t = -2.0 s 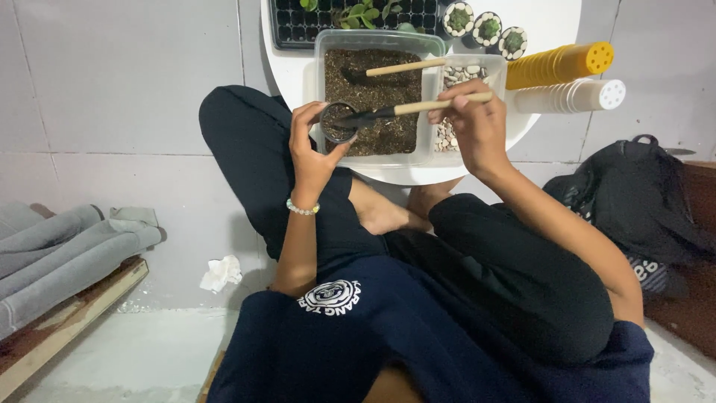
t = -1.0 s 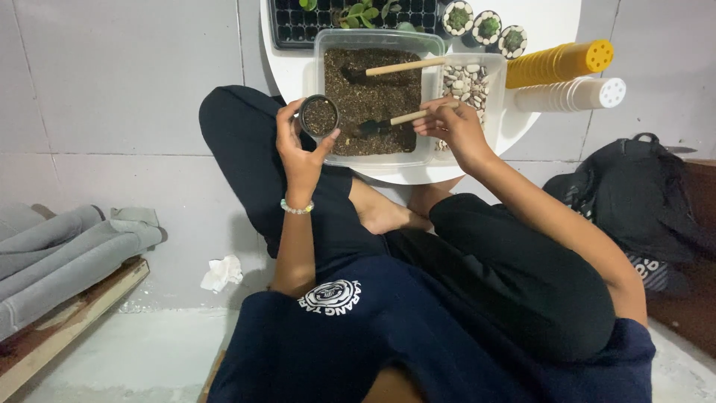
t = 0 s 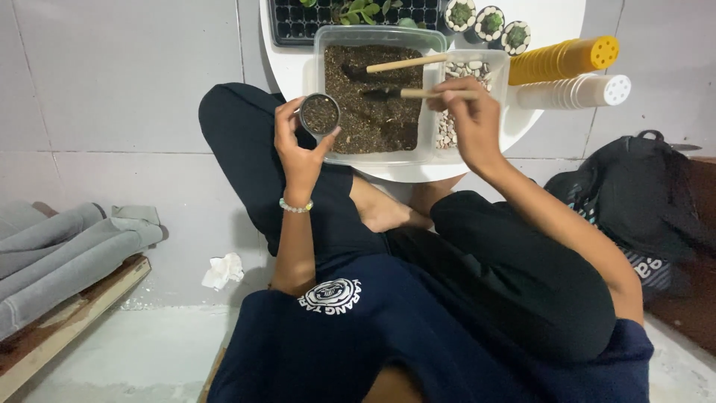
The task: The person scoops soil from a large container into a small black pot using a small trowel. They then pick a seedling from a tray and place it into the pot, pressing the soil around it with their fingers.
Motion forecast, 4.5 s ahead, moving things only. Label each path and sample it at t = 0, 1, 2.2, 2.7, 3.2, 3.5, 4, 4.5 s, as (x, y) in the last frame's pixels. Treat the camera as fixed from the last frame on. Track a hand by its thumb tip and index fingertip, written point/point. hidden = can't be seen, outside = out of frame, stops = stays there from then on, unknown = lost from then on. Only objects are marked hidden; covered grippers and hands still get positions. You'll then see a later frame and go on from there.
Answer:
small black pot: (320, 115) (322, 115) (323, 125) (328, 127) (324, 124) (335, 126) (338, 128) (341, 128)
small pointed trowel with wooden handle: (418, 94) (421, 91) (415, 100) (400, 113) (422, 96) (415, 109) (413, 109) (409, 110)
left hand: (338, 124)/(304, 98) (338, 125)/(310, 92) (345, 129)/(313, 106) (351, 132)/(321, 109) (345, 128)/(317, 104) (354, 130)/(329, 101) (358, 134)/(334, 103) (358, 136)/(336, 102)
right hand: (447, 92)/(435, 91) (466, 82)/(447, 82) (443, 94)/(432, 90) (423, 106)/(411, 104) (463, 89)/(447, 88) (460, 94)/(444, 96) (457, 107)/(441, 104) (451, 94)/(436, 96)

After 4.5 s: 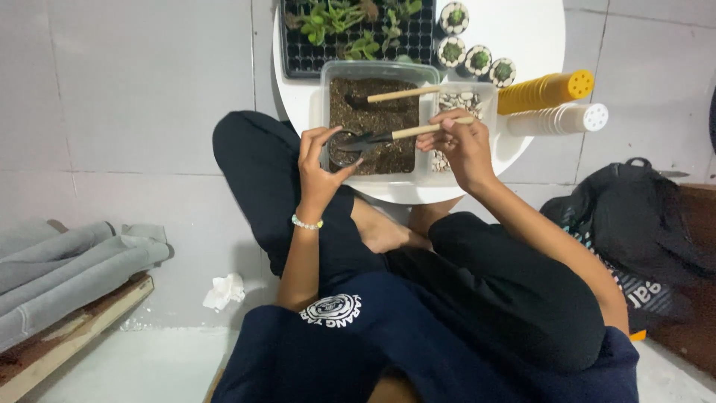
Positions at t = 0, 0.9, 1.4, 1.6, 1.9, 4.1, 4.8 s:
small black pot: (345, 150) (324, 147) (330, 146) stops
left hand: (360, 157)/(341, 126) (345, 157)/(318, 127) (352, 158)/(325, 128) (352, 158)/(327, 128) (353, 163)/(327, 132) (348, 157)/(333, 125) (346, 165)/(328, 126)
right hand: (446, 119)/(432, 120) (439, 240)/(440, 231) (495, 350)/(447, 355) unknown

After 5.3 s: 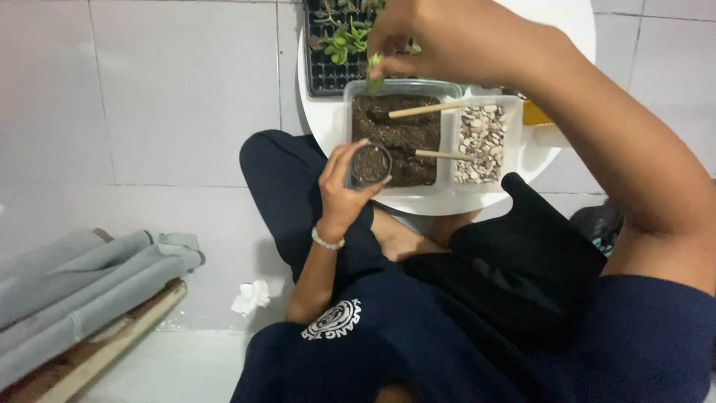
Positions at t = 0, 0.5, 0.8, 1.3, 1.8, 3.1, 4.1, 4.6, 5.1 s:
small black pot: (370, 165) (405, 226) (423, 258) (432, 274) (436, 276) (428, 259) (424, 254) (423, 255) (407, 241)
small green succulent seedling: (375, 72) (456, 260) (460, 274) (463, 297) (462, 299) (435, 262) (434, 256) (430, 256) (412, 240)
left hand: (387, 180)/(365, 143) (424, 240)/(396, 196) (436, 272)/(411, 237) (452, 290)/(423, 249) (455, 288)/(430, 253) (442, 269)/(428, 260) (437, 265)/(431, 256) (436, 265)/(430, 256) (424, 249)/(413, 242)
right hand: (383, 67)/(384, 51) (460, 254)/(476, 233) (462, 272)/(478, 258) (464, 296)/(479, 281) (466, 300)/(475, 285) (448, 269)/(454, 257) (454, 270)/(443, 244) (450, 259)/(442, 246) (461, 189)/(462, 159)

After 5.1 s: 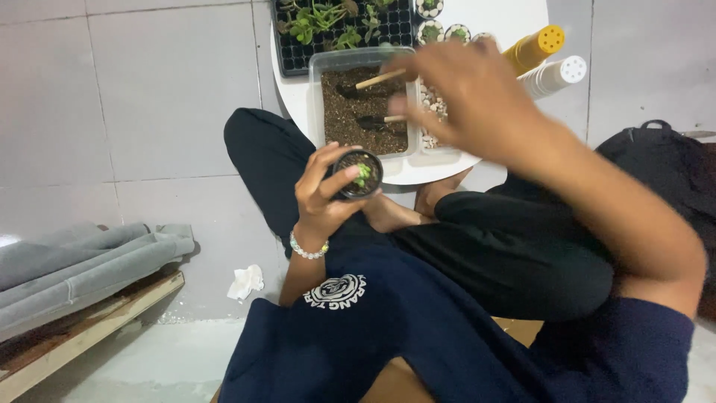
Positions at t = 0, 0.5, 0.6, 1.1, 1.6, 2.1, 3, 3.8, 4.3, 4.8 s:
small black pot: (357, 175) (309, 149) (306, 147) (314, 141) (317, 139) (330, 130) (351, 140) (355, 145) (327, 141) (315, 145)
small pointed trowel with wooden handle: (395, 119) (390, 120) (390, 116) (386, 122) (396, 115) (413, 116) (413, 122) (422, 119) (433, 86) (385, 131)
small green succulent seedling: (361, 174) (308, 146) (305, 143) (313, 138) (314, 135) (329, 126) (354, 137) (359, 143) (328, 138) (314, 143)
left hand: (380, 189)/(356, 168) (331, 157)/(298, 139) (330, 154)/(296, 136) (334, 150)/(303, 131) (336, 147)/(305, 129) (348, 140)/(321, 119) (367, 154)/(351, 130) (373, 162)/(356, 137) (349, 153)/(324, 132) (336, 150)/(301, 134)
right hand: (396, 107)/(393, 74) (389, 113)/(397, 100) (396, 111)/(398, 104) (391, 121)/(386, 112) (405, 117)/(399, 108) (426, 111)/(416, 102) (427, 114)/(421, 112) (437, 114)/(431, 106) (448, 85)/(443, 72) (399, 130)/(392, 128)

